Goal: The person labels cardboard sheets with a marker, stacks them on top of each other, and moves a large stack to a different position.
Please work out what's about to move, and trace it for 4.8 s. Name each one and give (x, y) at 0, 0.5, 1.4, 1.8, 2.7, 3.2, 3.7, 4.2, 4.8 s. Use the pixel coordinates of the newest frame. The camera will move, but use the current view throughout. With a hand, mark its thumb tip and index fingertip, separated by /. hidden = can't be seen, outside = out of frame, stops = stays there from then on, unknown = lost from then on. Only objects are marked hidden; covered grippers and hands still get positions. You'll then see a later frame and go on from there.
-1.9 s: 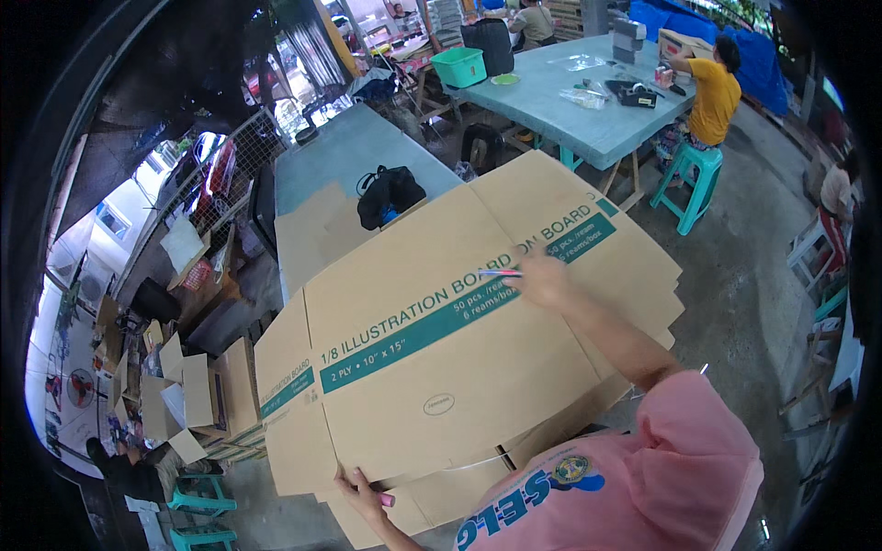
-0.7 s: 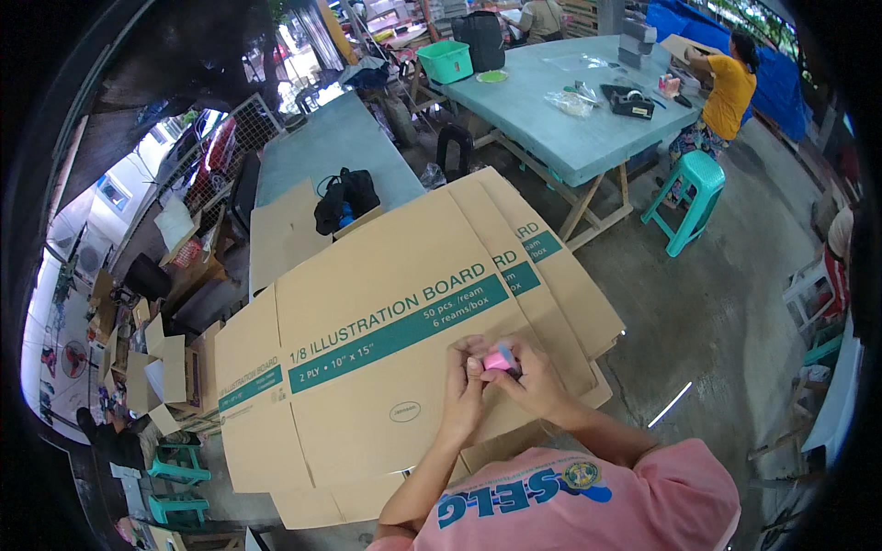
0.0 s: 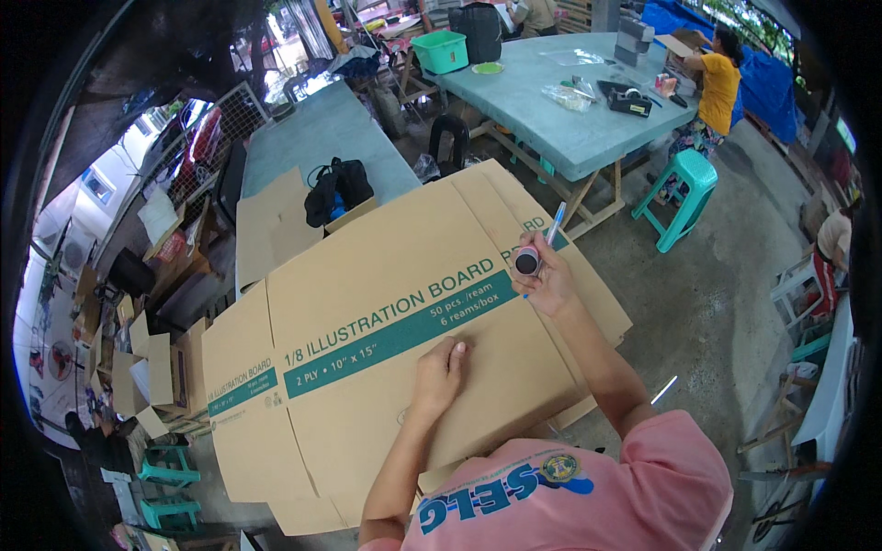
blue-capped pen: (554, 229) (534, 192) (446, 233) (521, 212) (493, 229) (497, 229) (499, 228) stops
small pink and grey stamp: (526, 260) (505, 213) (449, 251) (446, 291) (474, 311) stops
left hand: (462, 346)/(462, 349) (511, 295)/(509, 280) (428, 260)/(443, 249) (445, 270)/(452, 257) (488, 290)/(488, 281) stops
right hand: (542, 233)/(530, 247) (510, 211)/(503, 208) (457, 241)/(454, 233) (487, 214)/(478, 216) (473, 230)/(484, 234) (475, 224)/(489, 234) (478, 226)/(491, 234) (480, 226)/(491, 233) (480, 235)/(493, 243)

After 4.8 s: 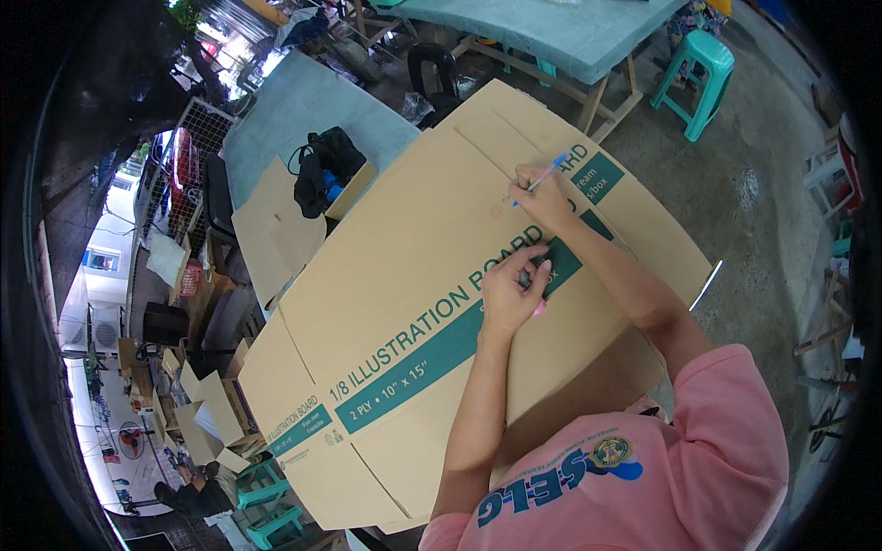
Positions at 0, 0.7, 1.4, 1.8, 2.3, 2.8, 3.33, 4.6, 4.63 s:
blue-capped pen: (540, 179) (545, 178) (563, 159) (572, 145) (567, 149) (571, 149) (573, 145) (579, 151) (580, 151)
right hand: (513, 186)/(531, 193) (517, 185)/(531, 190) (527, 163)/(544, 174) (542, 152)/(556, 159) (541, 158)/(556, 163) (544, 155)/(560, 160) (546, 153)/(562, 160) (552, 158)/(568, 164) (552, 159)/(567, 164)

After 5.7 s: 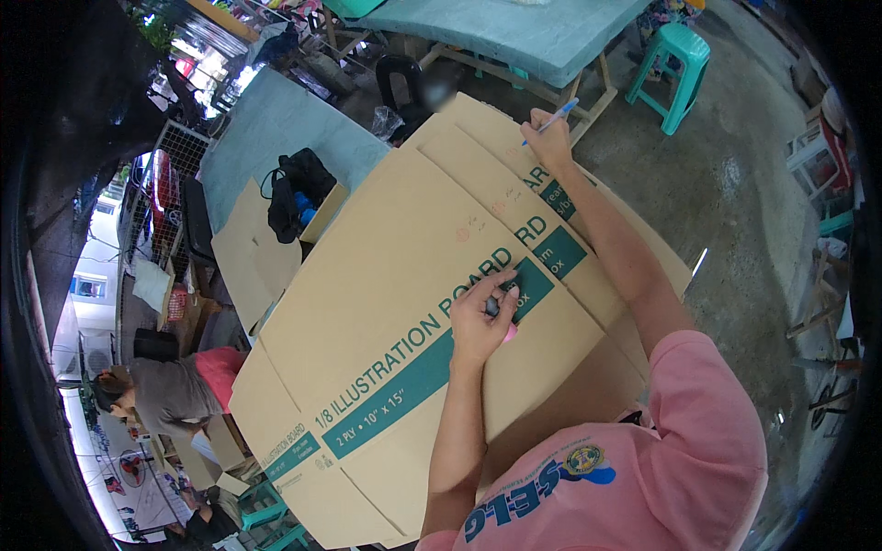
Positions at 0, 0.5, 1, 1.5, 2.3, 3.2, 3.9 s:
blue-capped pen: (551, 121) (546, 121) (547, 121) (551, 119) (553, 129) (555, 127) (739, 197)
left hand: (512, 291)/(510, 275) (513, 291)/(511, 277) (513, 291)/(511, 276) (512, 290)/(511, 275) (514, 292)/(511, 277) (509, 290)/(508, 275) (603, 215)/(596, 178)
right hand: (525, 125)/(540, 133) (522, 125)/(537, 132) (524, 124)/(539, 131) (529, 122)/(543, 130) (528, 131)/(544, 138) (535, 128)/(548, 137) (709, 187)/(691, 183)

